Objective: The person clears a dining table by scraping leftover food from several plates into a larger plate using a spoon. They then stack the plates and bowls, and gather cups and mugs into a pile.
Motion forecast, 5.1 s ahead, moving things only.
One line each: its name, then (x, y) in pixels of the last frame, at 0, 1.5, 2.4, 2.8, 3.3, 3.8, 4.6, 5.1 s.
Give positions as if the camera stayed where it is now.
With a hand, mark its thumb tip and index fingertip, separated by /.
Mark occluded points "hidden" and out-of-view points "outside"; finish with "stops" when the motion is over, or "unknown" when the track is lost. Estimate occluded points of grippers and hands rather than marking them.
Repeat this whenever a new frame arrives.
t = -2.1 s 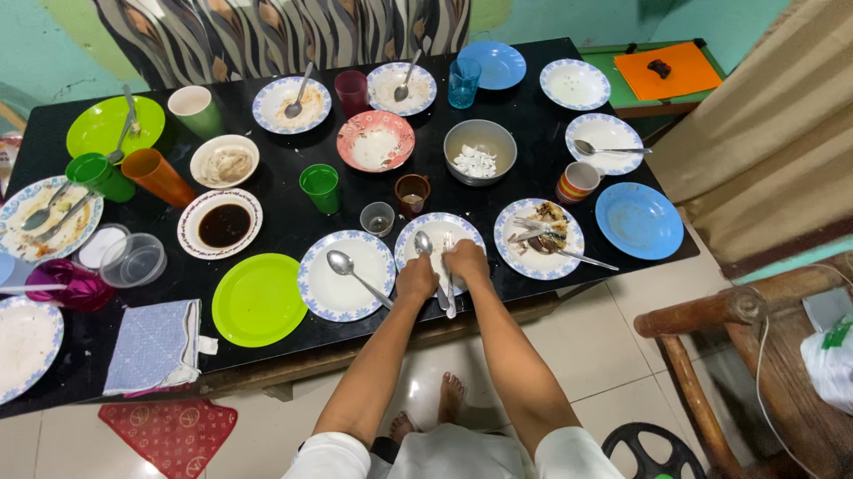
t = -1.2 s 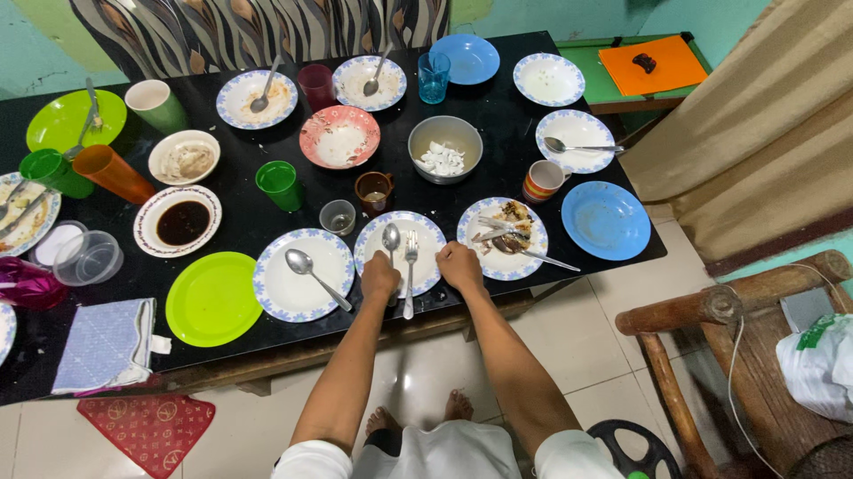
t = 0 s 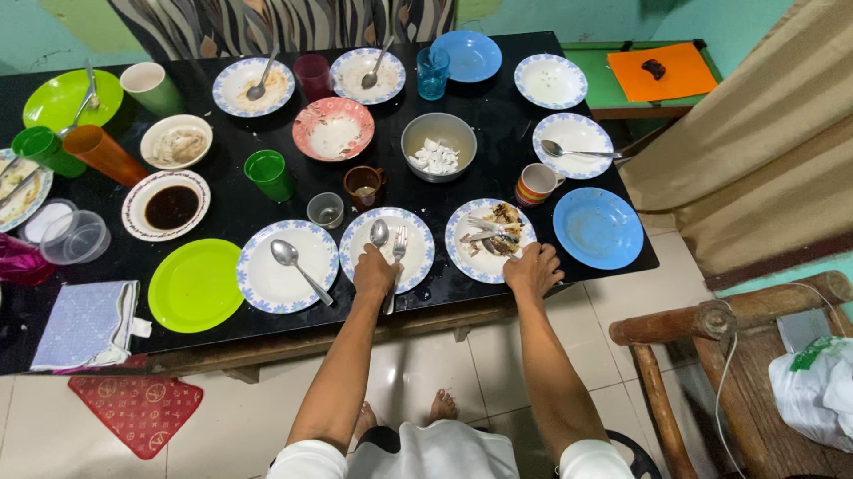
metal spoon and fork: (389, 253) (526, 206) (586, 232) (589, 243) stops
left hand: (401, 267)/(372, 252) (482, 231)/(484, 230) (446, 243)/(445, 248) (421, 247)/(417, 247) (380, 258)/(367, 244) (375, 260)/(360, 248) (318, 271)/(304, 277) (297, 267)/(296, 269)
right hand: (515, 263)/(527, 251) (536, 231)/(535, 232) (586, 254)/(593, 251) (553, 238)/(556, 236) (533, 257)/(529, 259) (526, 248)/(522, 251) (470, 225)/(474, 220) (332, 288)/(336, 294)

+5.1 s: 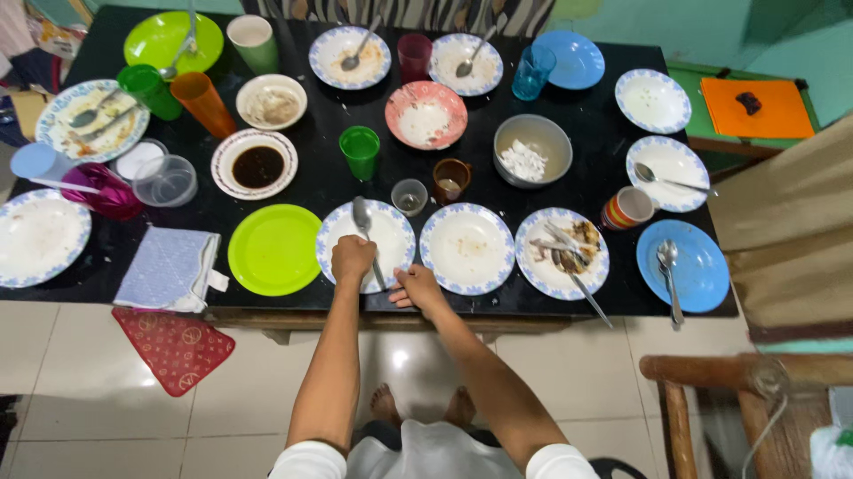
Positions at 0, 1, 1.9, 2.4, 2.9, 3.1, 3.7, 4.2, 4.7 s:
metal spoon: (367, 237) (399, 222) (454, 231) (465, 245) (469, 243) (468, 243) (466, 245) (540, 236) (699, 298)
white plate with blue floral rim: (365, 245) (457, 249) (467, 247) (467, 247) (467, 247) (467, 245) (465, 244) (467, 252) (467, 252)
left hand: (370, 245)/(367, 246) (391, 236)/(395, 239) (449, 253)/(454, 250) (420, 217)/(413, 208) (430, 218)/(420, 197) (435, 218)/(425, 194) (438, 233)/(432, 217) (461, 244)/(455, 232) (470, 273)/(464, 260)
right hand: (397, 271)/(399, 277) (478, 287)/(476, 292) (458, 269)/(457, 267) (471, 269)/(470, 270) (478, 265)/(474, 266) (478, 264)/(473, 265) (475, 267)/(479, 265) (552, 268)/(546, 262) (705, 313)/(699, 312)

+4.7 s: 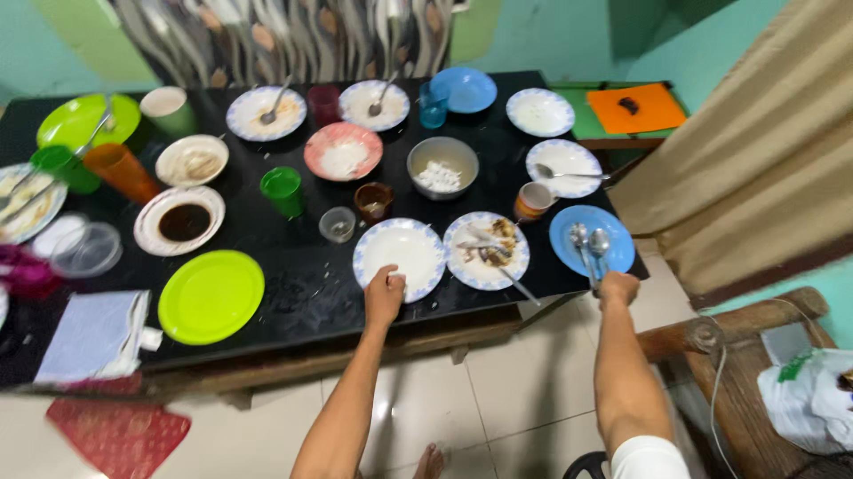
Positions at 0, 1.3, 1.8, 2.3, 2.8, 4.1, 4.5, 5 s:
lime green plate: (212, 297) (203, 298) (195, 295) (255, 266) (326, 272) (362, 282) (380, 273) (379, 269)
left hand: (401, 278)/(395, 269) (221, 314)/(231, 318) (225, 320)/(229, 323) (232, 296)/(231, 291) (287, 279)/(286, 275) (339, 297)/(342, 289) (362, 291)/(362, 288) (365, 287)/(352, 277)
right hand: (614, 273)/(611, 274) (403, 246)/(411, 235) (356, 249)/(361, 239) (332, 259)/(340, 250) (374, 256)/(378, 246) (428, 287)/(423, 293) (427, 288)/(423, 288) (425, 288)/(426, 284)

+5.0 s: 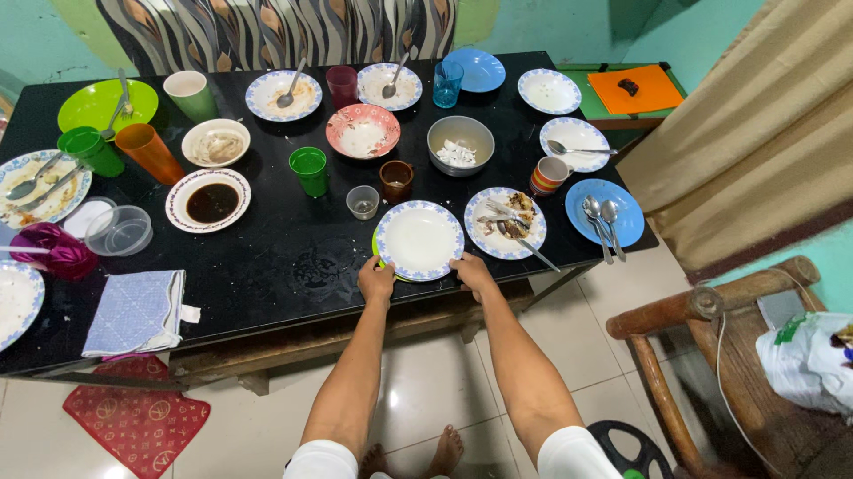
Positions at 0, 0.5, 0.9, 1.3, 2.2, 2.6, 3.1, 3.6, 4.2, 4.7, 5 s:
small clear cup: (363, 202) (363, 202) (349, 206) (335, 209) stops
brown mug: (396, 180) (396, 180) (396, 180) (396, 180) (421, 142) (515, 109) (525, 124) (521, 127) stops
orange striped mug: (549, 176) (549, 176) (549, 176) (549, 176) (554, 164) (551, 156) (533, 156) (541, 157) stops
metal spoon: (577, 149) (577, 149) (577, 149) (577, 149) (577, 149) (577, 149) (577, 149) (577, 149) (578, 156) (590, 152) (611, 178)
left hand: (393, 264)/(380, 255) (373, 234)/(355, 211) (358, 225)/(350, 209) (364, 218)/(347, 200) (437, 149)/(410, 124) (523, 123)/(507, 86) (533, 137)/(517, 105) (530, 139)/(512, 105) (533, 140)/(512, 116) (541, 141)/(528, 122) (554, 153)/(544, 134)
right hand: (451, 263)/(450, 260) (465, 251)/(464, 256) (459, 245)/(458, 251) (473, 225)/(475, 226) (535, 167)/(575, 153) (532, 158)/(577, 148) (527, 153)/(566, 147) (593, 164)/(605, 154) (595, 164)/(596, 162) (602, 164)/(604, 161) (616, 190)/(611, 184)

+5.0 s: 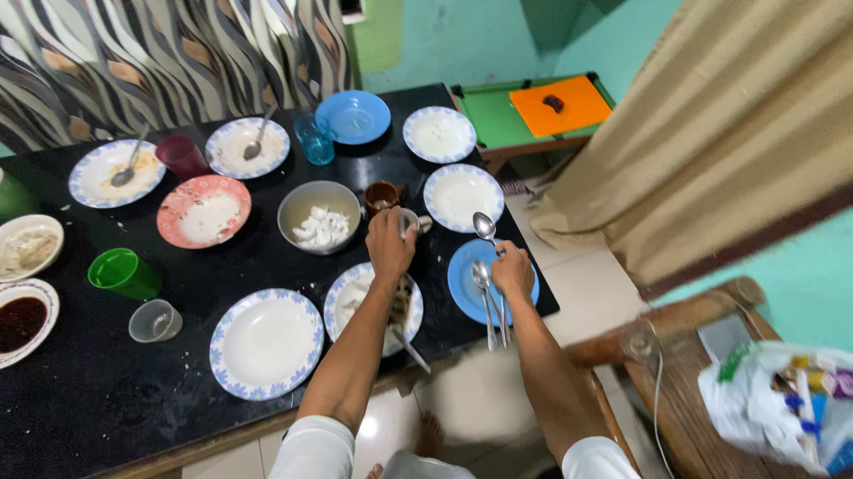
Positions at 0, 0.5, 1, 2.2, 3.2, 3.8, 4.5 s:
metal spoon: (494, 243) (510, 292) (523, 294) stops
white plate with blue floral rim: (464, 198) (464, 198) (464, 198) (470, 205) (278, 333) (283, 342) (283, 342)
white plate with blue floral rim: (439, 134) (439, 134) (439, 134) (439, 134) (439, 134) (439, 134) (456, 136)
left hand: (414, 227)/(398, 206) (438, 268)/(428, 248) (456, 239)/(441, 235) (438, 220)/(441, 219) (216, 356)/(222, 352) (302, 246)/(293, 246) (438, 158)/(423, 155)
right hand: (501, 256)/(498, 249) (507, 310)/(508, 297) (512, 254)/(514, 245) (505, 199)/(510, 195) (327, 305)/(328, 303) (357, 236)/(358, 232) (491, 149)/(494, 151)

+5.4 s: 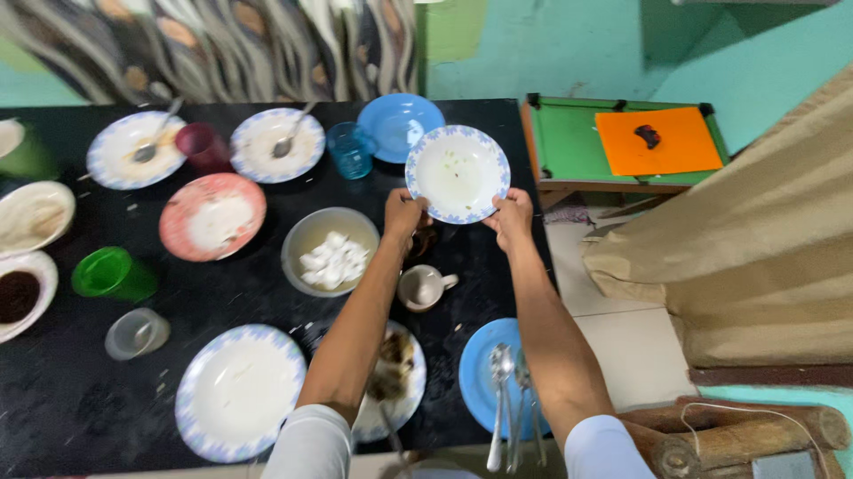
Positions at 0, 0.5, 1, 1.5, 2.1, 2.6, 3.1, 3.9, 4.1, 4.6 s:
white plate with blue floral rim: (457, 174) (296, 266) (248, 372) (247, 386) stops
blue plastic plate: (401, 128) (401, 128) (401, 128) (401, 128) (401, 128) (398, 131) (416, 125) (252, 262) (239, 316) (250, 370)
left hand: (425, 201)/(417, 195) (229, 269)/(227, 262) (176, 390)/(179, 391) (188, 356)/(181, 355) (344, 188)/(334, 176) (392, 165)/(385, 157) (372, 158)/(368, 153) (183, 255)/(189, 247) (169, 319)/(179, 304) (184, 359)/(198, 342)
right hand: (495, 198)/(498, 191) (344, 269)/(346, 260) (297, 358)/(298, 359) (296, 344)/(309, 358) (393, 185)/(404, 182) (420, 160)/(423, 167) (435, 157)/(432, 152) (294, 286)/(291, 281) (299, 335)/(297, 333) (377, 380)/(383, 371)

